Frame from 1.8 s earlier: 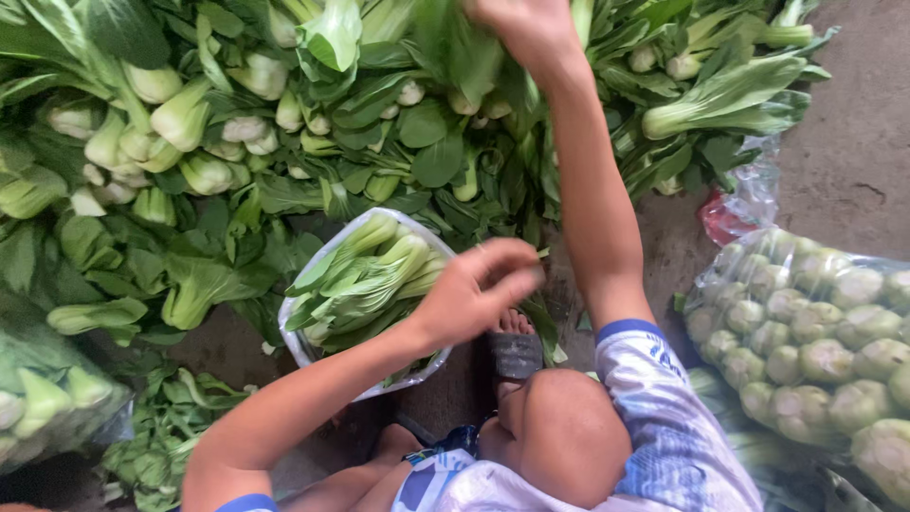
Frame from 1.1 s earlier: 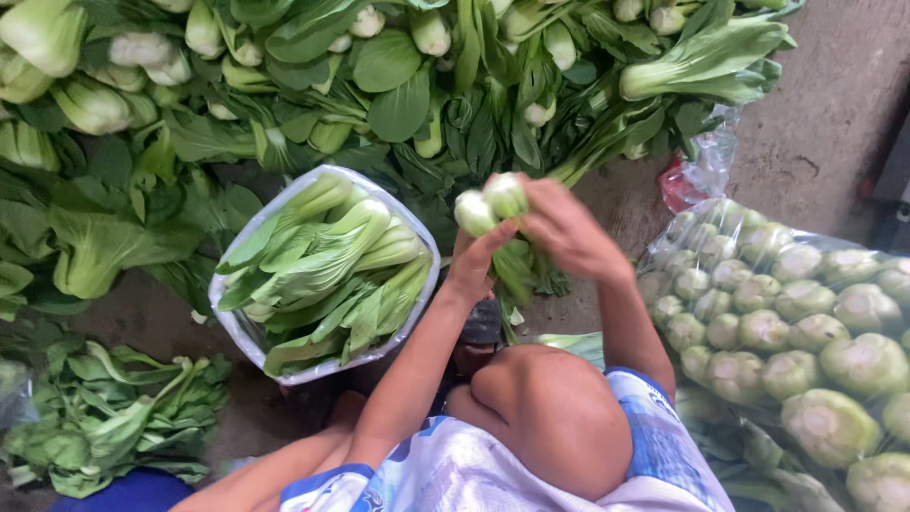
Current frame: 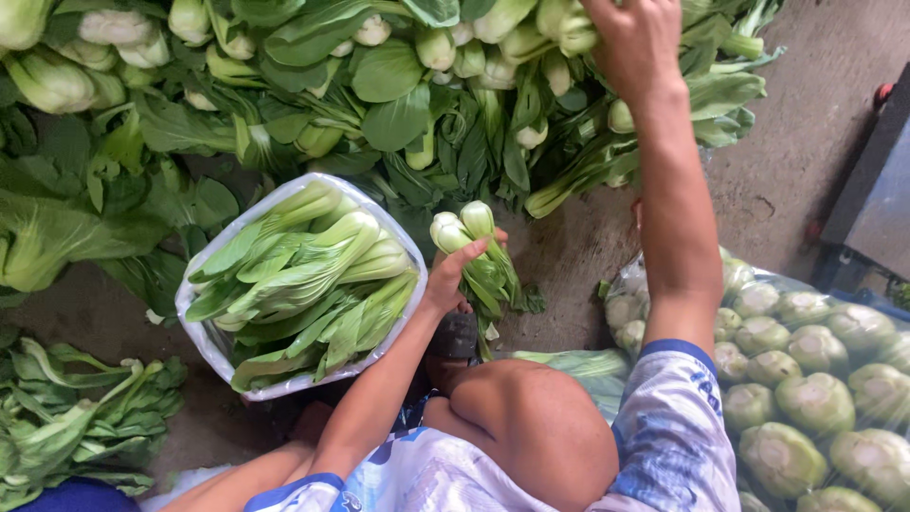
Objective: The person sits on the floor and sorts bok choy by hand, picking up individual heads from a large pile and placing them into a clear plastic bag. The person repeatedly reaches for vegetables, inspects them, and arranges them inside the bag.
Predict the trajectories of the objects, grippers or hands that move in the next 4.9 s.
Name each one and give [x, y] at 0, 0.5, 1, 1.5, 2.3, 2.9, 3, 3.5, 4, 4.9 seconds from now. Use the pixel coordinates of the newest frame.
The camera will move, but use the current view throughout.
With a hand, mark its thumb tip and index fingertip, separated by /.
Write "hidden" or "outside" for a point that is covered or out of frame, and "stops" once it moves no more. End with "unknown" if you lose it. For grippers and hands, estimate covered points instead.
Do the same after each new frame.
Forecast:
clear plastic bag with rolled rim: [301, 284] [301, 284] [301, 284] [301, 284] [301, 284] [350, 230] [350, 237] [345, 261] [337, 277] [294, 286]
bunch of bok choy: [472, 245] [478, 239] [495, 240] [486, 254] [581, 268] [357, 323] [328, 328] [352, 305] [341, 320] [306, 352]
left hand: [480, 244]/[498, 234] [471, 255]/[468, 195] [501, 285]/[474, 206] [486, 312]/[496, 209] [608, 280]/[590, 178] [340, 304]/[351, 294] [337, 305]/[352, 295] [358, 327]/[376, 329] [333, 330]/[330, 343] [162, 239]/[136, 224]
right hand: [606, 29]/outside [603, 197]/[636, 170] [526, 280]/[533, 198] [607, 274]/[671, 180] [569, 308]/[613, 186] [435, 313]/[376, 256] [397, 318]/[339, 264] [407, 305]/[353, 252] [352, 313]/[318, 279] [423, 284]/[397, 279]

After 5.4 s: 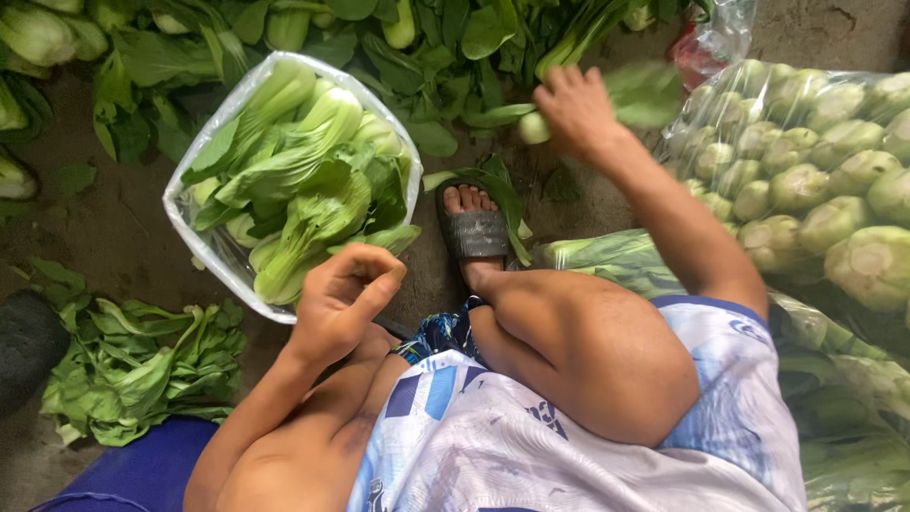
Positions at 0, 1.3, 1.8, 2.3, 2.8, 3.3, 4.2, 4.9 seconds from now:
bunch of bok choy: [547, 122] [404, 246] [403, 243] [397, 242] [414, 240] [441, 217] [472, 151] [514, 114]
left hand: [390, 282]/[393, 269] [417, 261]/[417, 210] [434, 256]/[421, 214] [430, 256]/[421, 215] [445, 257]/[435, 214] [472, 234]/[445, 146] [484, 236]/[423, 108] [545, 178]/[456, 77]

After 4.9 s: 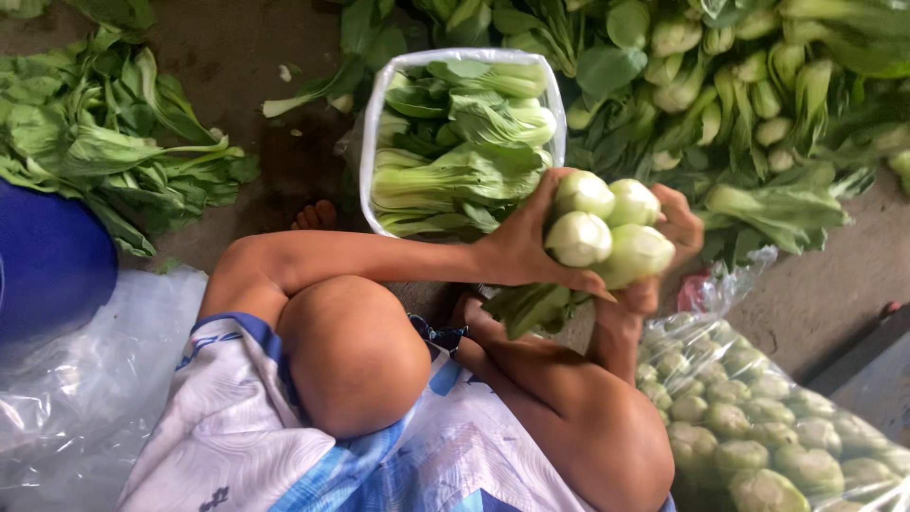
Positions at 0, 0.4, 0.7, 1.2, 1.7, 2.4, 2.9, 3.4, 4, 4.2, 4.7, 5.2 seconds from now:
clear plastic bag with rolled rim: [462, 145] [462, 145] [462, 145] [462, 145] [492, 164] [466, 157] [445, 135] [450, 136] [437, 130] [437, 126] [447, 138] [447, 150]
bunch of bok choy: [604, 230] [660, 180] [681, 182] [781, 111] [486, 120] [484, 132] [463, 109] [464, 102] [427, 87] [433, 82] [479, 108] [479, 108]
left hand: [596, 287]/[587, 176] [625, 267]/[605, 129] [646, 274]/[619, 119] [636, 152]/[656, 45] [465, 68]/[461, 93] [415, 38]/[398, 45] [388, 18]/[370, 26] [437, 29]/outside [476, 107]/[491, 60] [473, 103]/[489, 56] [516, 66]/[537, 40] [479, 75]/[494, 65]
right hand: [649, 282]/[667, 196] [584, 267]/[690, 141] [620, 234]/[739, 118] [715, 159]/[841, 45] [492, 178]/[489, 62] [442, 167]/[433, 61] [370, 119]/[392, 32] [573, 21]/[574, 32] [514, 57]/[536, 39] [511, 55]/[534, 38] [490, 177]/[507, 174] [496, 188]/[506, 172]

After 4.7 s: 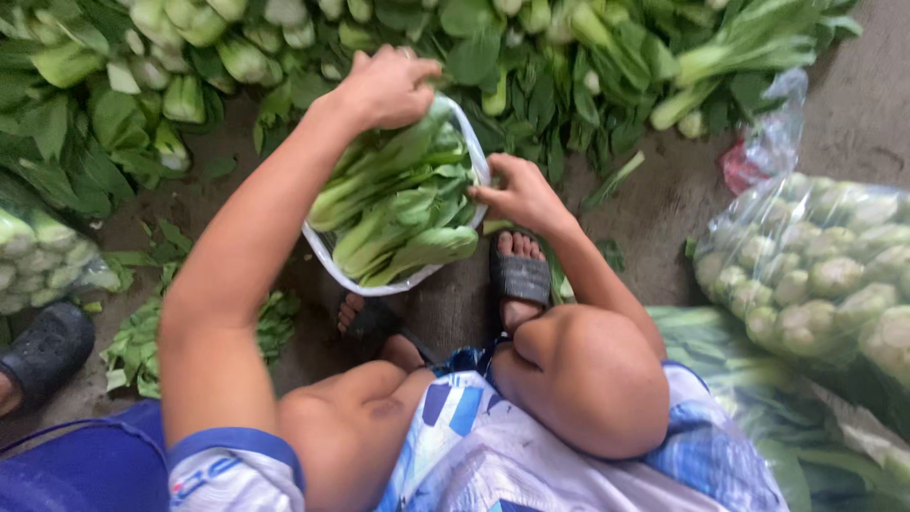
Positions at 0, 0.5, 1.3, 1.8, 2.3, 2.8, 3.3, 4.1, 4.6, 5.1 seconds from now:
bunch of bok choy: hidden hidden [604, 56] [539, 253] [560, 254] [542, 235] [539, 255] [554, 231] [552, 222] [592, 217]
single bok choy head: hidden hidden [569, 39] [569, 39] [577, 114] [833, 143] hidden hidden hidden hidden
left hand: [435, 100]/[440, 70] [414, 127]/[422, 111] [468, 125]/[486, 109] [553, 243]/[539, 222] [572, 298]/[562, 262] [561, 240]/[527, 217] [564, 257]/[558, 233] [568, 246]/[568, 226] [558, 245]/[549, 199] [592, 248]/[563, 196]
right hand: [472, 196]/[486, 183] [482, 200]/[484, 182] [585, 77]/[615, 43] [546, 232]/[540, 217] [547, 130]/[581, 112] [889, 176]/[879, 153] [665, 150]/[666, 107] [591, 133]/[612, 92] [628, 201]/[627, 161] [608, 220]/[610, 182]

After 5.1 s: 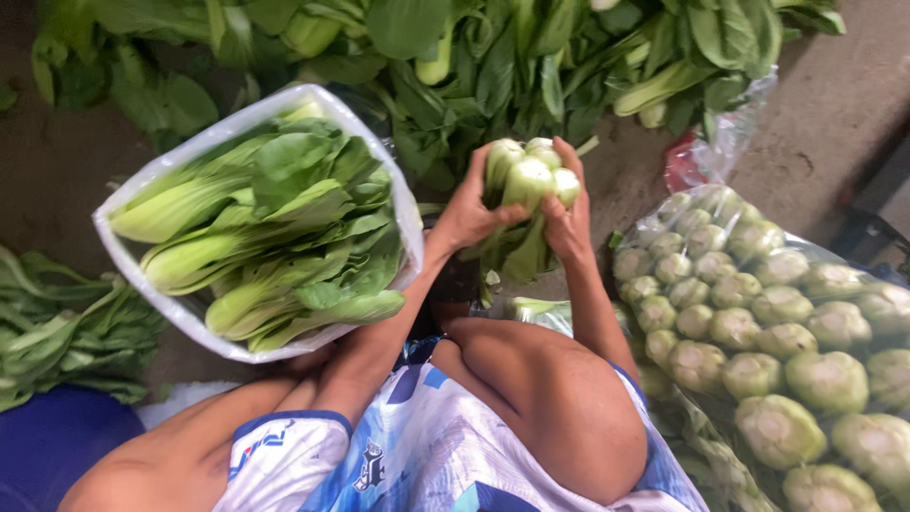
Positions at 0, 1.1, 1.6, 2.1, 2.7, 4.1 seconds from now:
clear plastic bag with rolled rim: [260, 223] [260, 223] [256, 220] [279, 219] [276, 224] [279, 232]
bunch of bok choy: [529, 182] [551, 273] [200, 476] [345, 247] [324, 263] [341, 281]
left hand: [524, 216]/[501, 145] [546, 315]/[517, 234] outside/[126, 401] [370, 290]/[314, 193] [354, 291]/[329, 200] [429, 270]/[431, 257]
right hand: [547, 200]/[554, 141] [701, 330]/[631, 201] [347, 236]/[360, 215] [390, 226]/[409, 212] [380, 216]/[390, 205] [524, 103]/[549, 91]

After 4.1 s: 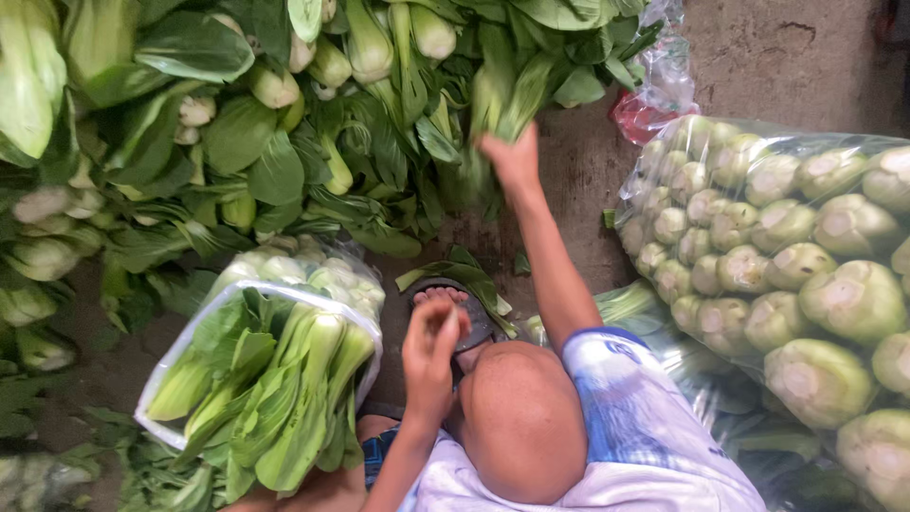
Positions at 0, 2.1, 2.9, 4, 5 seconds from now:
clear plastic bag with rolled rim: [263, 363] [263, 363] [263, 363] [331, 317] [311, 342]
bunch of bok choy: [505, 107] [470, 235] [514, 207] [216, 401] [314, 262]
left hand: [450, 322]/[450, 309] [488, 257]/[481, 216] [559, 261]/[467, 182] [278, 477]/[171, 365] [341, 304]/[280, 254]

